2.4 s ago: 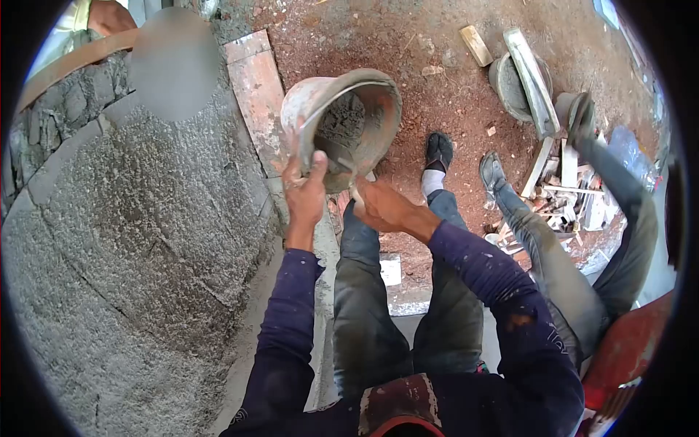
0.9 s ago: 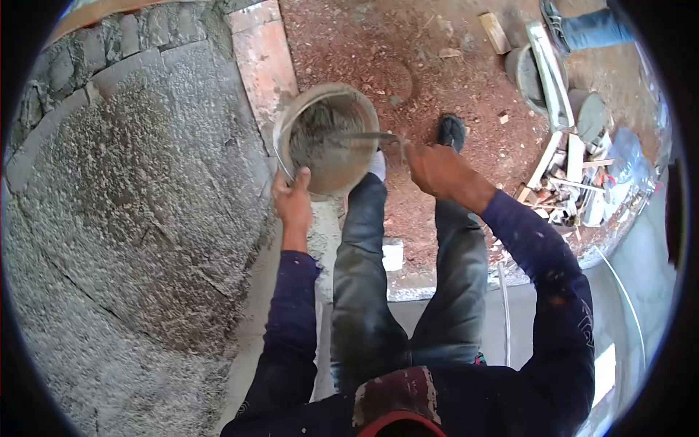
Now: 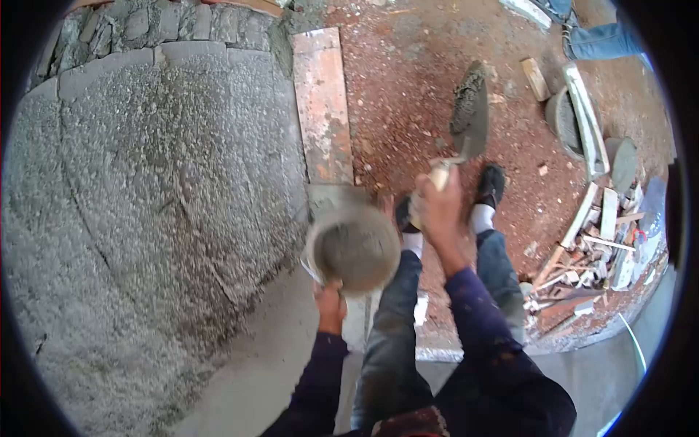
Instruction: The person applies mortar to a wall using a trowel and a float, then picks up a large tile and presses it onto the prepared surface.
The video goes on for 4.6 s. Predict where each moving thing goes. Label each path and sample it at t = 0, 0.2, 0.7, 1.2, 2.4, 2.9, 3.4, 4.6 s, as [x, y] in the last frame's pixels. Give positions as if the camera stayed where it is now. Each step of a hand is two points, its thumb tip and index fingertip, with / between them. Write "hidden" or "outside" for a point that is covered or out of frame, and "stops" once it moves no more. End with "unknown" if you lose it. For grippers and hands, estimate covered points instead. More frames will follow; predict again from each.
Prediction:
mortar bucket with wire handle: [353, 250] [333, 272] [359, 233] [409, 245] [355, 252] [420, 248] [362, 263] [425, 285]
steel trowel with wooden handle: [463, 137] [311, 111] [407, 235] [401, 271] [400, 251] [415, 269] [447, 250] [424, 282]
left hand: [339, 285]/[324, 269] [330, 296]/[315, 283] [338, 258]/[324, 250] [387, 261]/[375, 239] [341, 279]/[328, 264] [399, 264]/[391, 244] [350, 294]/[334, 276] [408, 298]/[400, 278]
right hand: [418, 182]/[428, 165] [297, 146]/[301, 136] [434, 275]/[436, 258] [414, 306]/[415, 286] [426, 288]/[425, 269] [426, 305]/[421, 282] [431, 300]/[430, 287] [443, 305]/[441, 292]

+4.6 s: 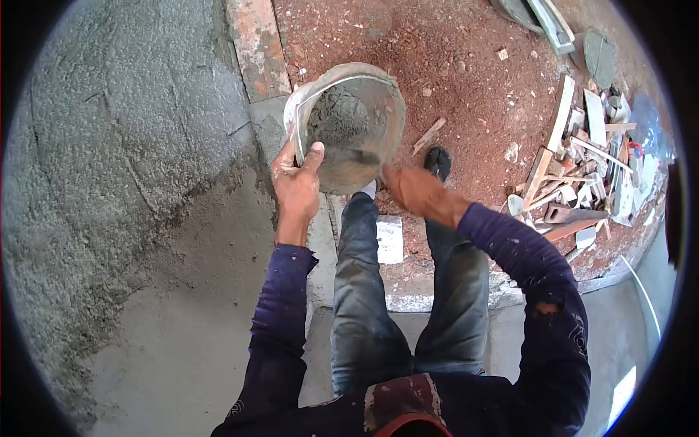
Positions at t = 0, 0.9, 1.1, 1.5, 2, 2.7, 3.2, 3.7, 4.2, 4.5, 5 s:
mortar bucket with wire handle: [346, 128] [290, 234] [294, 232] [315, 183] [321, 164] [293, 248] [301, 209] [331, 182] [298, 227] [297, 266] [315, 216]
steel trowel with wooden handle: [366, 160] [271, 93] [227, 126] [345, 169] [328, 198] [230, 138] [345, 185] [333, 213] [361, 173] [245, 166] [341, 209]
left hand: [322, 144]/[310, 124] [287, 256]/[275, 244] [289, 254]/[277, 242] [291, 203]/[284, 196] [296, 195]/[291, 183] [292, 272]/[278, 261] [286, 237]/[279, 224] [310, 226]/[292, 197] [288, 256]/[274, 241] [294, 283]/[282, 272] [297, 242]/[286, 222]
right hand: [397, 189]/[393, 173] [254, 122]/[256, 118] [240, 172]/[240, 156] [378, 194]/[379, 183] [353, 243]/[351, 234] [239, 174]/[241, 166] [383, 218]/[380, 204] [352, 255]/[355, 238] [348, 233]/[352, 219] [244, 200]/[247, 188] [371, 231]/[371, 220]

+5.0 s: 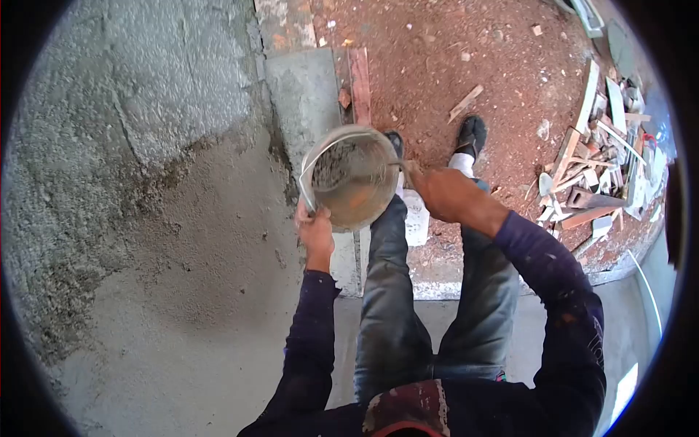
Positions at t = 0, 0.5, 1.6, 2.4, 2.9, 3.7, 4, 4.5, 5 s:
mortar bucket with wire handle: [349, 178] [442, 96] [326, 226] [478, 114] [318, 176] [325, 216] [385, 187] hidden hidden
steel trowel with wooden handle: [389, 166] [416, 145] [310, 147] [436, 180] [409, 145] [417, 212] [506, 210] hidden hidden
left hand: [326, 210]/[313, 185] [405, 136]/[389, 79] [318, 258]/[300, 240] [412, 198]/[380, 107] [303, 223]/[277, 198] [304, 261]/[281, 227] [342, 245]/[304, 199] unknown
right hand: [427, 193]/[425, 180] [445, 189]/[445, 175] [326, 208]/[328, 177] [477, 253]/[475, 217] [417, 260]/[408, 234] [454, 283]/[449, 245] [536, 283]/[536, 256] unknown

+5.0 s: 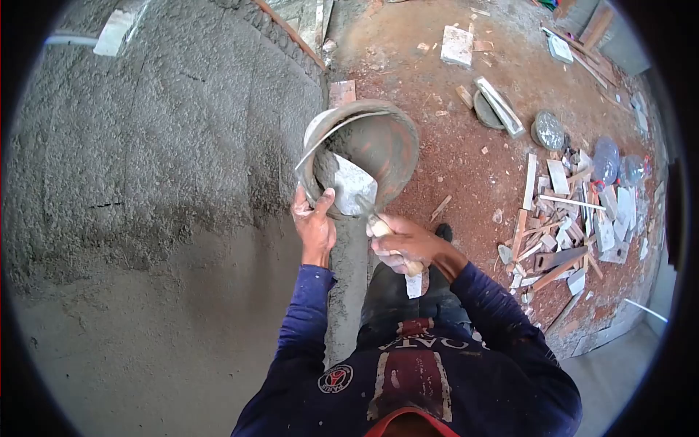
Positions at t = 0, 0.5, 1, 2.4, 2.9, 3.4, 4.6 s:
mortar bucket with wire handle: [359, 157] [336, 249] [345, 282] [336, 161] [358, 170] [360, 167] [362, 125]
steel trowel with wooden handle: [358, 194] [392, 190] [312, 202] [317, 180] [413, 127] [376, 176] [391, 111]
left hand: [333, 191]/[314, 166] [322, 269]/[311, 255] [326, 301]/[316, 292] [265, 183]/[254, 157] [298, 184]/[283, 152] [289, 181]/[270, 145] [295, 155]/[272, 168]
right hand: [378, 244]/[375, 234] [393, 232]/[391, 225] [309, 238]/[310, 231] [359, 239]/[369, 225] [428, 249]/[437, 232] [424, 245]/[431, 227] [430, 197]/[435, 166]

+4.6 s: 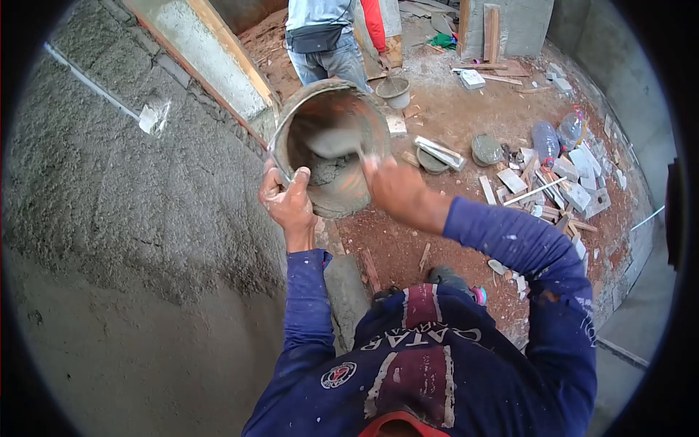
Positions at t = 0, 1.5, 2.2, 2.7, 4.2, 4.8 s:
mortar bucket with wire handle: [330, 147] [345, 229] [354, 358] [350, 285] [357, 330] [376, 249]
steel trowel with wooden handle: [343, 143] [362, 230] [321, 288] [382, 272] [347, 281] [385, 262]
left hand: [300, 174]/[288, 181] [322, 251]/[315, 246] [345, 370]/[341, 371] [343, 301]/[341, 300] [349, 341]/[346, 340] [366, 263]/[362, 265]
right hand: [381, 182]/[378, 166] [389, 253]/[382, 255] [323, 301]/[325, 299] [404, 283]/[402, 277] [365, 305]/[359, 297] [402, 275]/[396, 266]

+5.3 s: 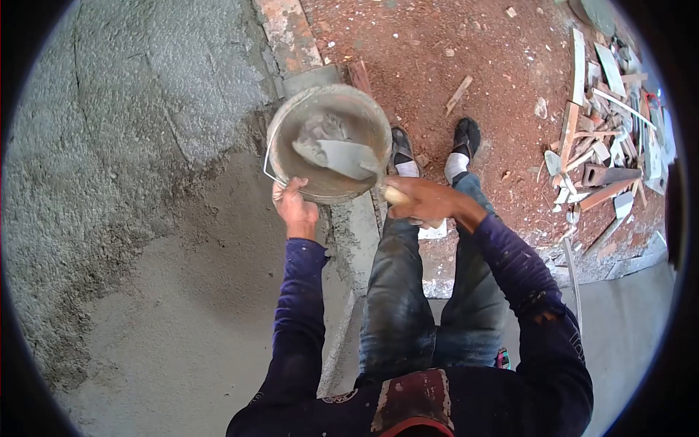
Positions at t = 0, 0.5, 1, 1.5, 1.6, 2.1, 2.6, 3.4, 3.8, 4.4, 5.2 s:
mortar bucket with wire handle: [329, 143] [322, 246] [344, 200] [399, 154] [387, 141] hidden hidden [318, 253] [321, 224] [319, 134] hidden
steel trowel with wooden handle: [356, 162] [322, 151] [371, 147] [420, 138] [415, 179] hidden hidden [342, 111] [333, 151] [575, 231] hidden
left hand: [300, 180]/[292, 174] [314, 262]/[306, 257] [328, 227]/[322, 220] [349, 199]/[348, 186] [331, 202]/[325, 174] unknown
right hand: [394, 214]/[386, 193] [312, 163]/[323, 158] [403, 192]/[403, 163] [466, 202]/[463, 176] [468, 236]/[462, 207] unknown

